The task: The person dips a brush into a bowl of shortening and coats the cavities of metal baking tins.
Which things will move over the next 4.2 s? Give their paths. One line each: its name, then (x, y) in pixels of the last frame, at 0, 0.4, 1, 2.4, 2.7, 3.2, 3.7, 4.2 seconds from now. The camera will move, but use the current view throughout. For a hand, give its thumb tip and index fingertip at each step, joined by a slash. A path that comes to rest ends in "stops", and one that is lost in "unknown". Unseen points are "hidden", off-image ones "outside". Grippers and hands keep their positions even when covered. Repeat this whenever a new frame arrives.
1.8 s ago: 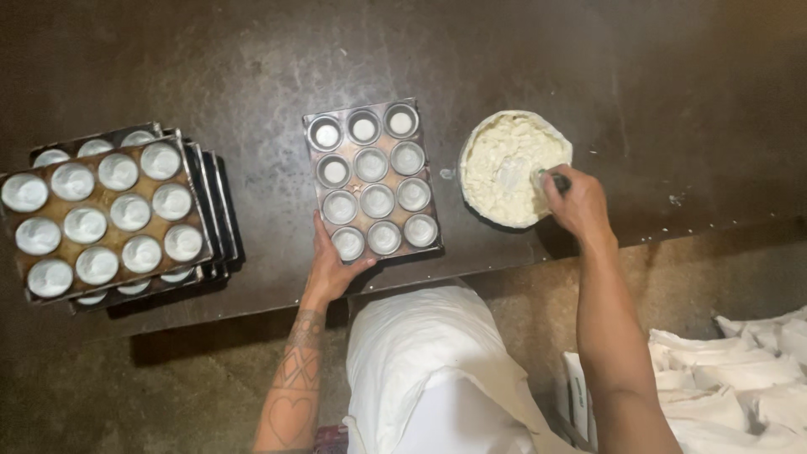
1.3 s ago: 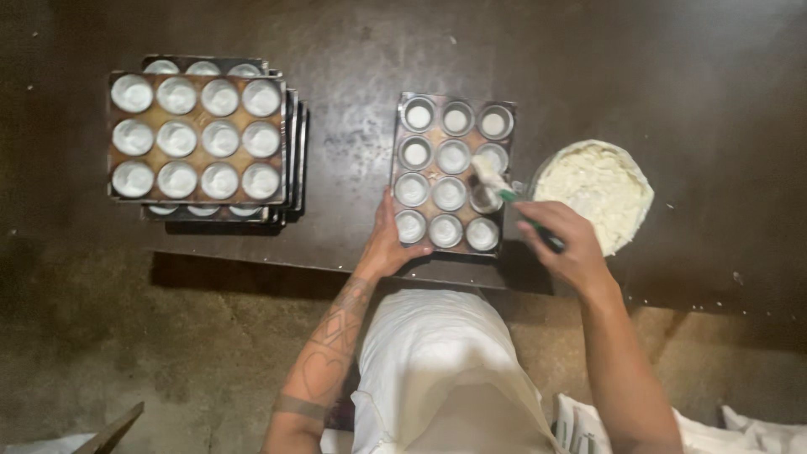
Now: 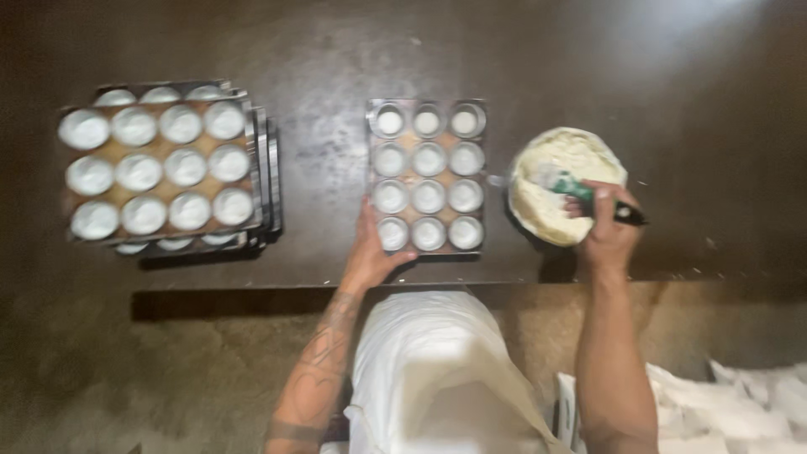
green-handled pastry brush: (583, 193) (606, 205) (501, 148) (608, 207) (590, 186) (443, 135) (461, 113) (637, 192)
right hand: (603, 187)/(586, 184) (606, 196)/(608, 194) (536, 185)/(500, 154) (608, 201)/(609, 200) (597, 187)/(594, 179) (458, 155)/(441, 141) (472, 99)/(459, 110) (649, 184)/(638, 186)

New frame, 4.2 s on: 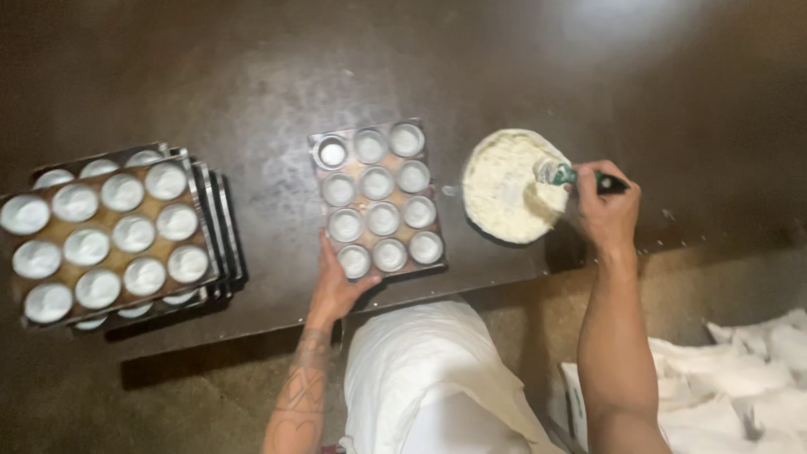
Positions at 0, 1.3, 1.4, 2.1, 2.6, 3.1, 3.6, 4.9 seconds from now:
green-handled pastry brush: (576, 178) (336, 155) (327, 143) (461, 211) (440, 230) (463, 214) (497, 209) (461, 259)
dark brown twelve-cup baking tin: (380, 201) (386, 198) (385, 198) (382, 198) (387, 189) (379, 183) (232, 210) (134, 232)
left hand: (379, 281)/(317, 232) (383, 280)/(318, 229) (383, 281)/(319, 229) (384, 278)/(318, 229) (373, 272)/(340, 253) (340, 259)/(334, 241) (184, 325)/(176, 307) (387, 261)/(336, 218)
right hand: (585, 169)/(577, 172) (355, 167)/(345, 163) (340, 158)/(333, 149) (500, 205)/(472, 203) (465, 223)/(444, 223) (501, 208)/(470, 207) (540, 214)/(508, 196) (476, 262)/(465, 251)

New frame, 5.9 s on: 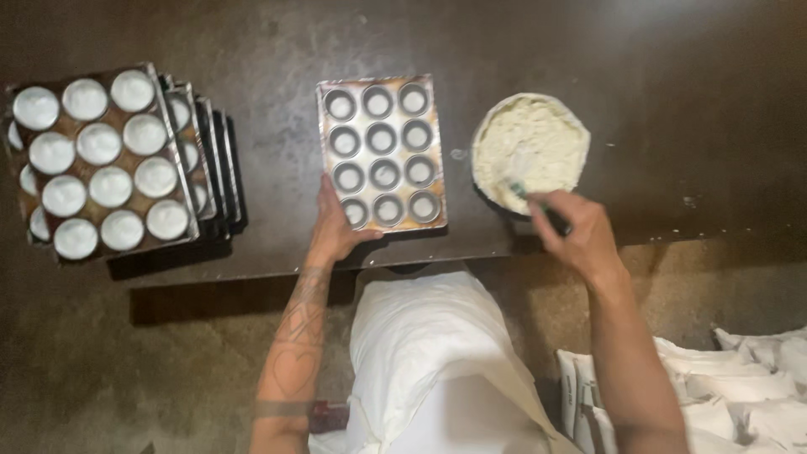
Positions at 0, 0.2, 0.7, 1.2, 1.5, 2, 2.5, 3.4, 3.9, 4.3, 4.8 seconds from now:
green-handled pastry brush: (530, 199) (457, 225) (433, 189) (540, 202) (590, 156) (529, 185) (390, 227) (571, 172) (569, 169) (378, 229) (351, 196)
golden-silver twelve-cup baking tin: (383, 155) (383, 155) (381, 154) (386, 153) (387, 155) (383, 157) (376, 160) (380, 157) (381, 155) (366, 155) (372, 156)
left hand: (381, 236)/(321, 175) (383, 236)/(320, 173) (384, 236)/(323, 174) (384, 237)/(327, 177) (380, 238)/(326, 177) (379, 240)/(320, 180) (373, 242)/(320, 181) (372, 242)/(322, 185) (373, 238)/(321, 185) (361, 237)/(313, 193) (365, 239)/(319, 197)
right hand: (534, 211)/(531, 197) (489, 254)/(460, 238) (423, 187)/(430, 189) (561, 200)/(542, 193) (592, 150)/(597, 148) (534, 187)/(529, 181) (402, 250)/(400, 243) (573, 177)/(574, 168) (572, 163)/(572, 164) (418, 246)/(383, 239) (341, 186)/(356, 199)

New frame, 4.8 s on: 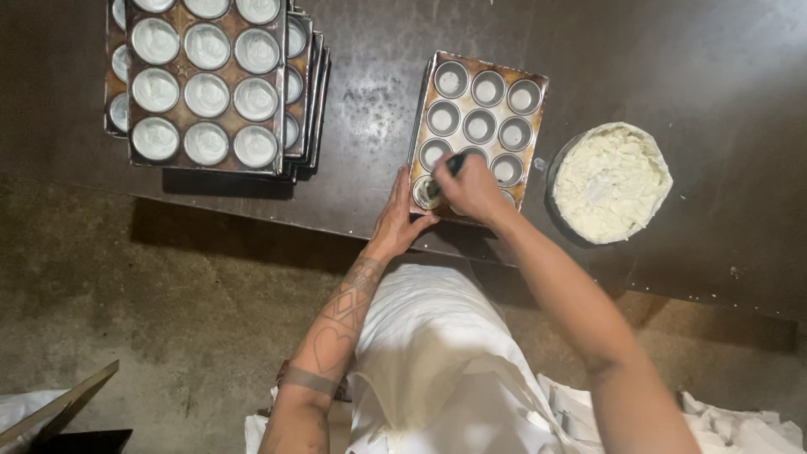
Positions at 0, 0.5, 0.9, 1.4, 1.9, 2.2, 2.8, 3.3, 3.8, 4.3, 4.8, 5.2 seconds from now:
green-handled pastry brush: (443, 177) (553, 213) (537, 201) (558, 211) (543, 229) (532, 188) (543, 191) (692, 216) (654, 213) (484, 187) (495, 171) (682, 218)
left hand: (435, 221)/(402, 166) (440, 223)/(401, 162) (451, 229)/(404, 156) (451, 229)/(406, 156) (452, 230)/(405, 156) (453, 231)/(405, 156) (453, 232)/(408, 158) (452, 233)/(410, 161) (453, 232)/(409, 159) (446, 231)/(403, 157) stops
right hand: (438, 163)/(445, 181) (585, 224)/(566, 212) (557, 200)/(544, 197) (557, 235)/(561, 213) (553, 256)/(538, 232) (536, 205)/(537, 198) (566, 194)/(549, 190) (687, 223)/(695, 209) (656, 222)/(655, 207) (499, 213)/(486, 202) (520, 153)/(501, 161) (698, 217)/(687, 214)

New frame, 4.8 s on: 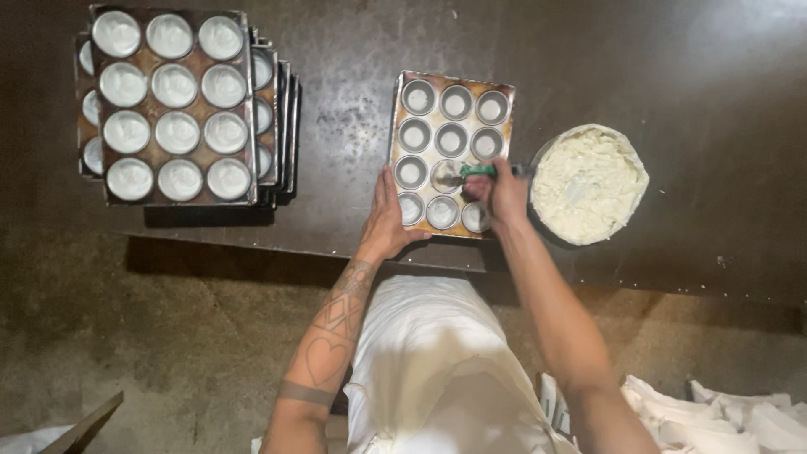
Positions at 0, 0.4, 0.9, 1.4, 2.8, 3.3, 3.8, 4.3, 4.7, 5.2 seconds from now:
green-handled pastry brush: (475, 172) (659, 207) (654, 202) (432, 195) (595, 241) (654, 188) (504, 177) (510, 144) (631, 190) (653, 185)
golden-silver twelve-cup baking tin: (449, 156) (450, 157) (451, 157) (447, 159) (438, 173) stops
left hand: (430, 238)/(383, 167) (426, 238)/(385, 169) (429, 237)/(386, 168) (425, 241)/(375, 170) (387, 229)/(380, 213) (427, 251)/(376, 182) stops
right hand: (498, 152)/(480, 161) (675, 204)/(665, 201) (655, 203)/(654, 201) (465, 222)/(436, 206) (616, 242)/(600, 237) (651, 189)/(654, 187) (529, 202)/(503, 185) (515, 126)/(504, 146) (652, 190)/(632, 183) (655, 176)/(654, 177)

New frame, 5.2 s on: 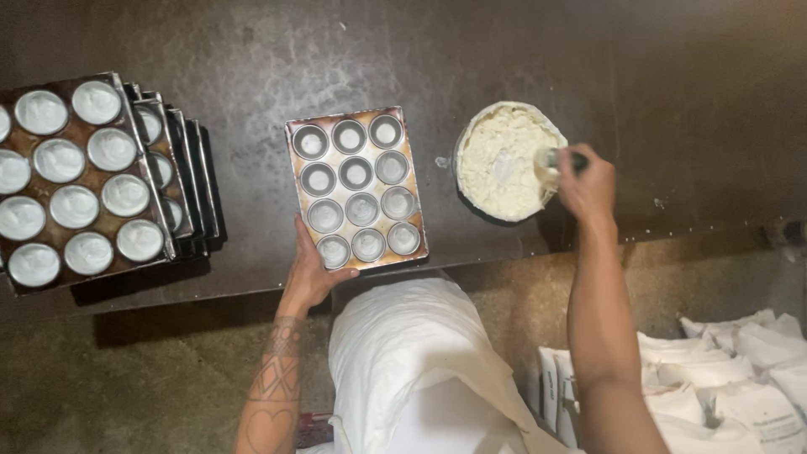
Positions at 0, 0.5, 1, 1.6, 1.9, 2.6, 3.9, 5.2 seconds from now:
green-handled pastry brush: (561, 160) (400, 202) (357, 152) (531, 176) (574, 150) (365, 210) (546, 157) (391, 118)
right hand: (560, 151)/(562, 151) (428, 225)/(402, 209) (343, 155)/(352, 157) (545, 169)/(531, 167) (579, 140)/(582, 142) (395, 232)/(369, 213) (556, 150)/(551, 151) (381, 99)/(394, 112)

